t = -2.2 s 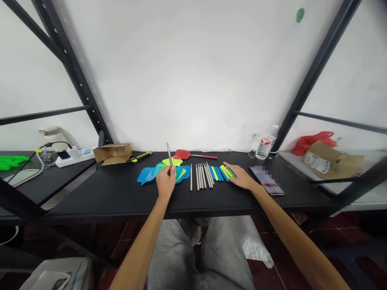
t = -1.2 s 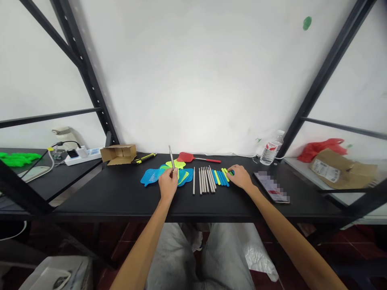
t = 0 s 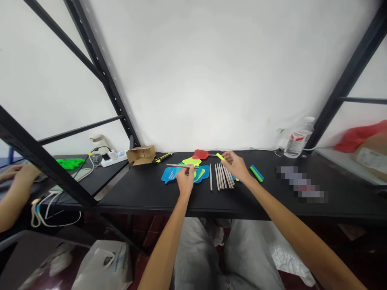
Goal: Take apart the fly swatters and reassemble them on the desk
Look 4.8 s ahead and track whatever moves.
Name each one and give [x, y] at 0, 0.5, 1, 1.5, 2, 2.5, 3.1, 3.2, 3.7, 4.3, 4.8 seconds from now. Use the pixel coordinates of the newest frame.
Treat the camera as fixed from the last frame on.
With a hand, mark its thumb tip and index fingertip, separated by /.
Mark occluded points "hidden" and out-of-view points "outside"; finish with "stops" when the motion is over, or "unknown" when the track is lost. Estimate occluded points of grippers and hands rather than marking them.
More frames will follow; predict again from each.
metal rod: [180, 165] [184, 169] [186, 168] [189, 170] [198, 166] [198, 168] [198, 168] [196, 166] [191, 165] [192, 166] [206, 163]
yellow swatter handle: [222, 158] [211, 172] [212, 171] [213, 173] [217, 170] [216, 171] [217, 171] [215, 170] [212, 168] [211, 169] [218, 168]
left hand: [192, 166]/[194, 167] [198, 169]/[201, 169] [201, 169]/[203, 169] [204, 172]/[207, 175] [192, 165]/[194, 166] [195, 166]/[197, 167] [195, 166]/[196, 168] [190, 164]/[192, 166] [185, 163]/[186, 165] [188, 164]/[191, 167] [201, 170]/[194, 165]
right hand: [225, 160]/[225, 156] [215, 174]/[209, 170] [215, 173]/[209, 168] [214, 175]/[208, 171] [217, 172]/[212, 167] [215, 173]/[210, 168] [215, 173]/[211, 168] [216, 172]/[212, 165] [218, 170]/[215, 168] [218, 171]/[219, 176] [218, 168]/[217, 170]

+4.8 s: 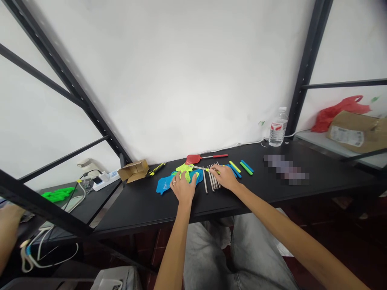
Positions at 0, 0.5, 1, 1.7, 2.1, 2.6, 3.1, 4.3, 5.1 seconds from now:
metal rod: [198, 168] [200, 165] [199, 164] [195, 174] [195, 174] [196, 173] [200, 172] [195, 171] [206, 156]
yellow swatter handle: [209, 170] [211, 168] [211, 168] [210, 175] [209, 175] [212, 174] [213, 173] [205, 172] [215, 154]
yellow swatter head: [184, 176] [184, 175] [180, 171] [175, 173] [174, 173] [174, 172] [178, 170] [171, 173] [192, 159]
left hand: [195, 175]/[187, 171] [190, 177]/[189, 175] [172, 175]/[170, 176] [178, 176]/[163, 175] [179, 175]/[162, 175] [180, 174]/[164, 174] [185, 173]/[168, 171] [179, 173]/[163, 173] [180, 175]/[173, 170]
right hand: [210, 170]/[210, 172] [212, 168]/[211, 170] [213, 167]/[212, 170] [209, 174]/[210, 176] [209, 173]/[210, 176] [210, 172]/[210, 175] [211, 171]/[212, 176] [209, 173]/[208, 171] [222, 153]/[221, 151]

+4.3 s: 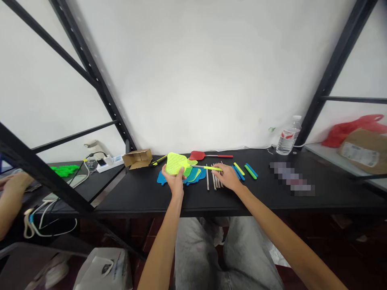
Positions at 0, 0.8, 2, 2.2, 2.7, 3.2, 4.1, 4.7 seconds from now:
metal rod: [200, 167] [211, 154] [210, 158] stops
yellow swatter handle: [213, 168] [223, 152] [222, 158] stops
yellow swatter head: [177, 164] [197, 155] [195, 158] stops
metal rod: hidden hidden hidden hidden hidden [226, 173] [227, 170] [214, 156]
yellow swatter head: [192, 163] [192, 163] [187, 164] [186, 164] [189, 171] stops
left hand: [184, 167]/[167, 164] [184, 169]/[178, 162] [182, 170]/[182, 166] [183, 171]/[181, 166] [183, 171]/[183, 167] stops
right hand: [213, 171]/[212, 169] [228, 153]/[226, 151] [195, 166]/[197, 168] [198, 165]/[199, 167] [213, 166]/[216, 168] [224, 168]/[224, 168] [222, 162]/[225, 161] [219, 156]/[222, 159]

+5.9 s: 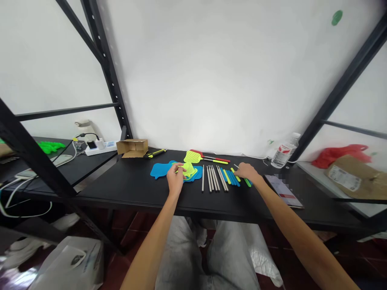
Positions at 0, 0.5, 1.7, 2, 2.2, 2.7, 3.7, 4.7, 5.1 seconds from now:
metal rod: [236, 167] [224, 166] [232, 167] [219, 165] [217, 166] [217, 166] [218, 167] [220, 171] [216, 167]
yellow swatter handle: [235, 175] [213, 163] [195, 166] [194, 166] [193, 166] [194, 166] [197, 166] [203, 171] [200, 168]
left hand: [181, 168]/[184, 166] [188, 168]/[190, 166] [192, 169]/[192, 166] [191, 169]/[191, 166] [191, 169]/[191, 166] [191, 169]/[191, 166] [192, 168]/[193, 165] [195, 170]/[196, 175] [192, 167]/[194, 169]
right hand: [235, 175]/[239, 171] [213, 163]/[215, 166] [242, 159]/[232, 165] [231, 163]/[226, 166] [229, 165]/[224, 167] [228, 165]/[223, 167] [228, 166]/[223, 167] [224, 168]/[218, 170] [223, 168]/[219, 166]

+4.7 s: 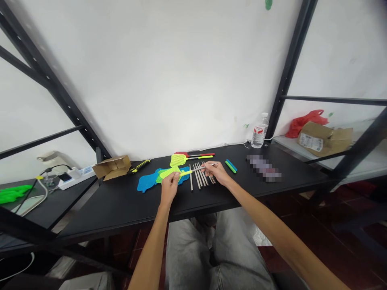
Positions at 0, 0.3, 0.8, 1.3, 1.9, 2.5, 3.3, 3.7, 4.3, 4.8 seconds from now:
metal rod: [203, 168] [198, 165] [193, 173] [193, 173] [192, 171] [193, 174] [196, 164] [200, 157] [194, 156] [193, 155]
yellow swatter handle: [185, 173] [181, 172] [177, 175] [177, 175] [176, 174] [176, 175] [182, 171] [198, 177] [205, 167] [203, 166]
left hand: [179, 173]/[182, 178] [175, 172]/[178, 173] [170, 173]/[175, 176] unknown
right hand: [205, 164]/[202, 167] [205, 164]/[202, 163] [202, 171]/[199, 175] [201, 171]/[198, 175] [201, 169]/[200, 170] [201, 172]/[202, 178] [193, 179]/[193, 181] [197, 172]/[194, 170] [204, 168]/[202, 162] [204, 168]/[200, 163]

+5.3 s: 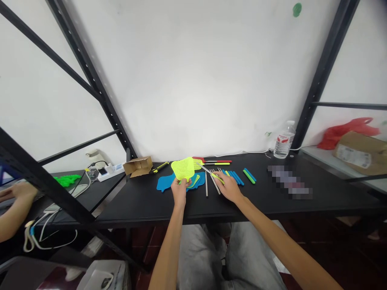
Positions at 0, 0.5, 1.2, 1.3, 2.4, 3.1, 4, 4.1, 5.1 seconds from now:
metal rod: [205, 168] [199, 179] [198, 181] [199, 181] [197, 176] [209, 162] stops
yellow swatter handle: [217, 178] [215, 184] [215, 186] [216, 186] [213, 179] [221, 162] stops
yellow swatter head: [183, 168] [177, 171] [176, 176] [176, 175] [174, 174] [194, 163] stops
left hand: [186, 178]/[185, 175] [185, 176]/[185, 176] [185, 179]/[185, 184] [186, 180]/[185, 185] [185, 176]/[187, 183] [194, 179]/[195, 186] [209, 190]/[203, 193] [209, 190]/[203, 193] [204, 189]/[201, 195]
right hand: [216, 179]/[212, 174] [213, 185]/[209, 182] [215, 187]/[209, 183] [215, 188]/[209, 184] [216, 180]/[212, 177] [224, 162]/[223, 161] [237, 178]/[235, 177] [237, 178]/[235, 177] [238, 178]/[239, 175]

